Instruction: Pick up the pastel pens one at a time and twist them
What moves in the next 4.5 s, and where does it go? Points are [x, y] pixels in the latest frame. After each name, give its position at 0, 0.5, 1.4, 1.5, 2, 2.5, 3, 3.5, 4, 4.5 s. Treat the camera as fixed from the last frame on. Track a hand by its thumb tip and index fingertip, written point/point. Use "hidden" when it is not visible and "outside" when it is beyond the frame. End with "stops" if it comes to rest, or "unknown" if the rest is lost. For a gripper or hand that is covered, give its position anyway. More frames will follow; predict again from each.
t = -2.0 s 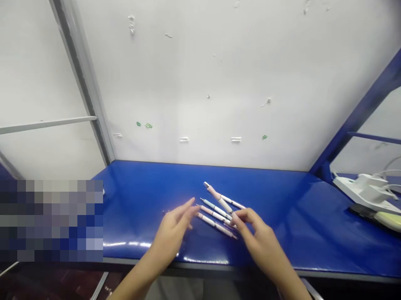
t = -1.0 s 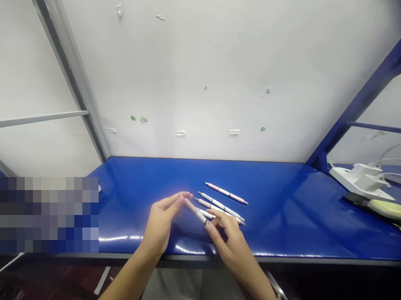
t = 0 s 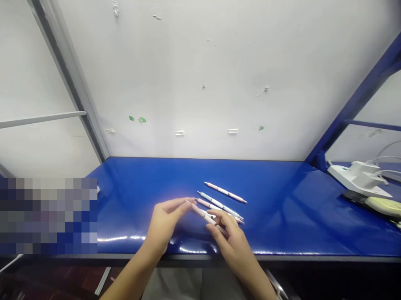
left hand: [193, 202]/[195, 201] [195, 206]/[194, 207] [194, 205]/[195, 208] [194, 206]/[196, 207] [195, 206]/[195, 206] [195, 206]/[194, 206] [193, 205]/[193, 202] [191, 202]/[191, 200] [195, 205]/[194, 206] [185, 197]/[186, 196]
right hand: [210, 223]/[206, 217] [210, 227]/[213, 235] [210, 228]/[214, 238] [209, 228]/[212, 239] [210, 228]/[213, 238] [209, 226]/[212, 238] [209, 226]/[212, 242] [209, 226]/[212, 242] [209, 227]/[209, 243] [210, 224]/[210, 238]

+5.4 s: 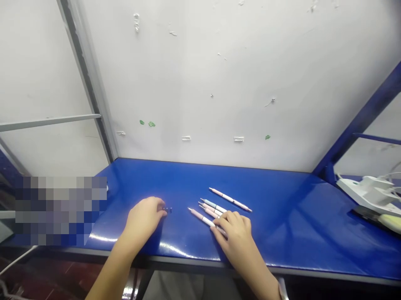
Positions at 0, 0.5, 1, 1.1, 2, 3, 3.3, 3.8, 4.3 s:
pink and white pen: [210, 223] [213, 229] [215, 227] [215, 227] [217, 230] [216, 228] [216, 231] [216, 229] [215, 225]
left hand: [163, 210]/[167, 207] [200, 204]/[204, 202] [197, 205]/[197, 205] [198, 205]/[198, 204] [200, 208]/[202, 207] [198, 207]/[196, 210] [198, 207]/[198, 208] [194, 204]/[195, 199] [181, 203]/[186, 200]
right hand: [214, 226]/[213, 231] [211, 234]/[208, 239] [216, 226]/[208, 232] [217, 226]/[211, 237] [211, 231]/[215, 237] [214, 229]/[213, 233] [213, 229]/[215, 240] [214, 228]/[217, 244] [217, 226]/[217, 233]

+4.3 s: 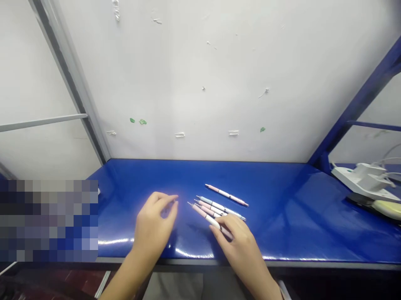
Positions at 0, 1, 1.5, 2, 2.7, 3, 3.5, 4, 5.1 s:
pink and white pen: [212, 221] [213, 230] stops
pink and white pen: [227, 195] [223, 199] [199, 215] [205, 219] [206, 222] [207, 219] [207, 223] [209, 224] [210, 226]
left hand: [176, 202]/[181, 198] [188, 204]/[192, 197] [180, 194]/[186, 192] [187, 200]/[190, 199] [190, 201]/[190, 205] [189, 200]/[191, 200] [190, 202]/[192, 202] [191, 204]/[192, 204] [188, 202]/[189, 198]
right hand: [214, 222]/[214, 229] [230, 207]/[229, 211] [203, 217]/[196, 213] [207, 223]/[201, 221] [205, 225]/[204, 235] [209, 221]/[201, 226] [207, 224]/[206, 234] [207, 222]/[205, 235] [208, 224]/[211, 237]

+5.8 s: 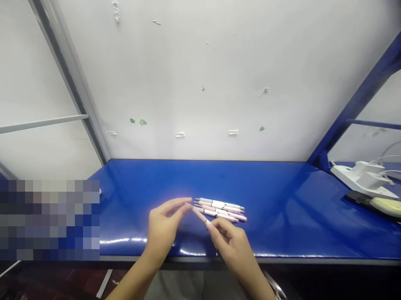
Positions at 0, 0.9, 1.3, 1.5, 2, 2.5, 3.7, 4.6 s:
pink and white pen: hidden hidden hidden hidden [209, 213] [212, 214] [209, 217] [211, 222]
pink and white pen: [211, 225] [210, 225] [210, 224] [210, 223] [222, 204] [230, 195] stops
left hand: [191, 204]/[192, 200] [190, 200]/[189, 201] [190, 203]/[190, 201] [185, 200]/[185, 196] [175, 195]/[173, 188] [179, 198]/[177, 197] [184, 197]/[183, 197] [190, 203]/[194, 205]
right hand: [207, 223]/[211, 240] [205, 223]/[210, 239] [206, 222]/[209, 239] [207, 221]/[210, 238] [221, 203]/[221, 213] [219, 208]/[218, 213] [217, 226]/[213, 221] [217, 227]/[211, 230]

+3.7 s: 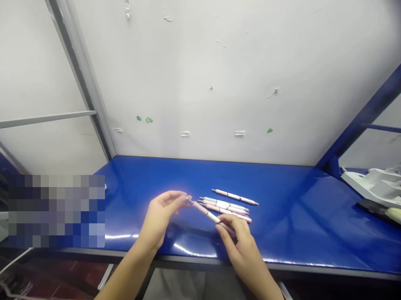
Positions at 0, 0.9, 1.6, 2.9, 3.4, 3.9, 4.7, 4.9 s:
pink and white pen: [227, 213] [227, 213] [227, 213] [227, 213] [227, 213] [224, 211] [228, 210] [213, 221]
left hand: [188, 196]/[187, 196] [195, 202]/[198, 205] [198, 204]/[202, 205] [195, 201]/[198, 200] [188, 201]/[190, 197] [160, 207]/[164, 209] [190, 196]/[189, 196] [187, 192]/[189, 193]
right hand: [220, 227]/[216, 222] [221, 229]/[214, 231] [220, 227]/[217, 241] [221, 226]/[219, 237] [219, 225]/[220, 233] [232, 215]/[227, 219] [234, 216]/[229, 218] [223, 225]/[217, 228]

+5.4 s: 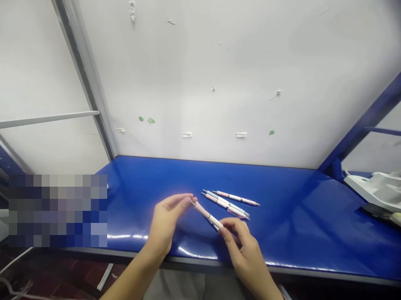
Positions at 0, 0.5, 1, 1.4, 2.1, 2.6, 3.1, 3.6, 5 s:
left hand: [192, 198]/[192, 197] [198, 203]/[199, 201] [199, 207]/[205, 209] [204, 208]/[206, 210] [201, 208]/[206, 209] [199, 205]/[203, 205] [202, 207]/[205, 209] [199, 206]/[205, 207] [164, 209]/[168, 206]
right hand: [223, 228]/[217, 228] [219, 236]/[219, 239] [224, 230]/[215, 239] [219, 231]/[220, 236] [219, 230]/[220, 235] [219, 229]/[221, 228] [226, 224]/[216, 228] [223, 229]/[221, 234] [227, 214]/[225, 221]

